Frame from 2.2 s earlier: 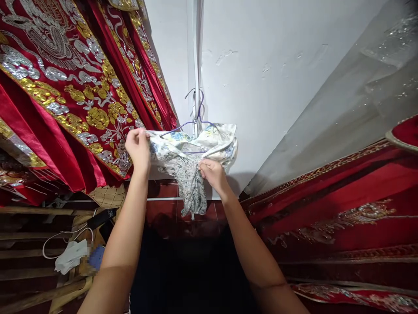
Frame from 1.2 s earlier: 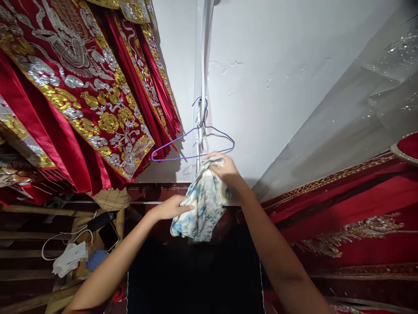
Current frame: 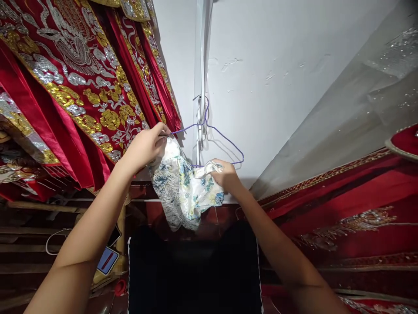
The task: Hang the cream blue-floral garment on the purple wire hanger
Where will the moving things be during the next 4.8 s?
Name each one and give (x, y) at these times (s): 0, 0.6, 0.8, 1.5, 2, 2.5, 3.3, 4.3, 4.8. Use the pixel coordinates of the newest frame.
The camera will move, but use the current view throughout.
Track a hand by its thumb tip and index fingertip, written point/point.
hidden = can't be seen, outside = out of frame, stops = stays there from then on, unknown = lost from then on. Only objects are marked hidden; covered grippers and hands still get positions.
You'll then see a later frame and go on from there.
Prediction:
cream blue-floral garment: (183, 185) (213, 176) (214, 175) (218, 170) (178, 217) (155, 193) (222, 181) (202, 171) (202, 175)
purple wire hanger: (204, 139) (201, 131) (201, 129) (210, 121) (179, 162) (146, 149) (213, 138) (197, 135) (197, 135)
left hand: (166, 145)/(171, 138) (171, 135)/(175, 133) (172, 132)/(176, 129) (179, 128)/(180, 122) (176, 178)/(180, 180) (135, 135)/(144, 139) (197, 129)/(205, 124) (195, 199)/(198, 204) (201, 174)/(191, 170)
right hand: (213, 173)/(209, 170) (247, 150)/(246, 149) unknown

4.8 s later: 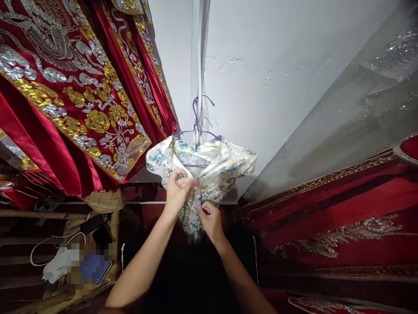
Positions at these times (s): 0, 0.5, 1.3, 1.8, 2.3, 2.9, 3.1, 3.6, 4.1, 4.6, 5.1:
cream blue-floral garment: (199, 179) (196, 180) (201, 176) (214, 182) (195, 192) (181, 206) (195, 227) (191, 209) (197, 201) (192, 197) (208, 190)
purple wire hanger: (197, 144) (197, 144) (197, 144) (197, 144) (197, 144) (197, 144) (197, 144) (197, 144) (197, 144) (211, 146) (202, 136)
left hand: (199, 179)/(188, 174) (200, 149)/(186, 147) (200, 172)/(189, 168) (181, 150)/(167, 137) unknown
right hand: (197, 205)/(203, 214) (210, 182)/(209, 170) (201, 153)/(199, 153) (285, 163)/(281, 170) (236, 180)/(239, 185) (188, 188)/(186, 192) (188, 199)/(189, 196) (207, 169)/(198, 157) (228, 168)/(221, 165) (221, 173)/(215, 170) (253, 160)/(252, 155)

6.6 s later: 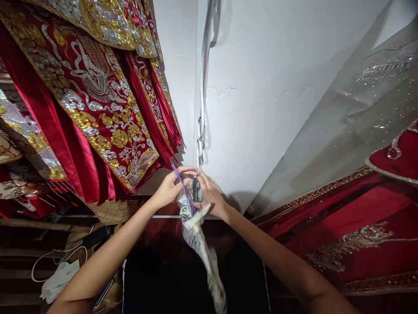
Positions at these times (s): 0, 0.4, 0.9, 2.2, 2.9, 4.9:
cream blue-floral garment: (199, 237) (170, 241) (195, 193) (193, 194) (211, 183) (203, 225)
purple wire hanger: (185, 190) (178, 186) (222, 151) (206, 154) stops
right hand: (193, 204)/(195, 175) (194, 202)/(198, 175) (221, 176)/(230, 155) (202, 210)/(204, 219) (196, 193)/(196, 203) (217, 200)/(197, 206)

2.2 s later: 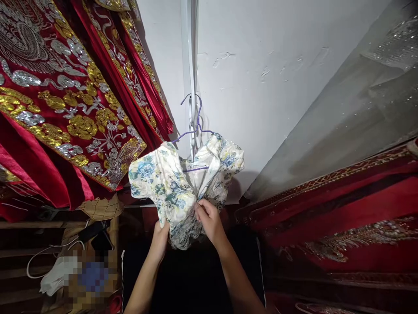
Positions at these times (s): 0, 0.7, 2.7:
cream blue-floral garment: (186, 188) (204, 176) (194, 226)
left hand: (170, 216)/(167, 208) (188, 202)/(185, 191) (204, 194)/(207, 193)
right hand: (195, 205)/(198, 215) (187, 189)/(186, 201) (211, 197)/(189, 202)

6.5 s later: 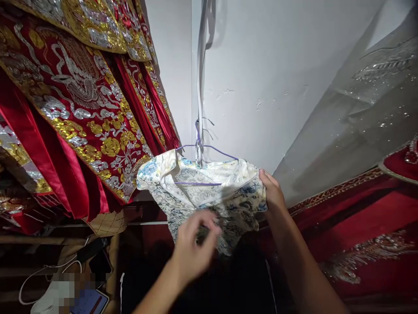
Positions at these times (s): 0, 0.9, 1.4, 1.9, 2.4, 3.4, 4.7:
cream blue-floral garment: (204, 196) (196, 195) (203, 192) (203, 201) (204, 195) (208, 212) (203, 221)
purple wire hanger: (201, 160) (197, 151) stops
right hand: (259, 170)/(252, 170) (204, 230)/(206, 232) (202, 228)/(209, 233) (204, 173)/(199, 169) (205, 164)/(203, 165) (246, 197)/(242, 203) (215, 178)/(207, 166)

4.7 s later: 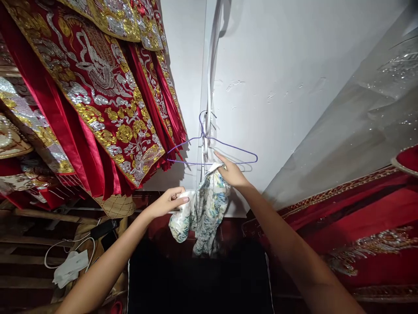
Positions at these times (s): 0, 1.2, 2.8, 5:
cream blue-floral garment: (206, 208) (210, 196) (215, 194) (202, 186)
left hand: (188, 200)/(184, 205) (173, 158)/(177, 158) (194, 168)/(197, 165) (182, 198)/(182, 195)
right hand: (220, 170)/(213, 158) (243, 165)/(258, 144) unknown

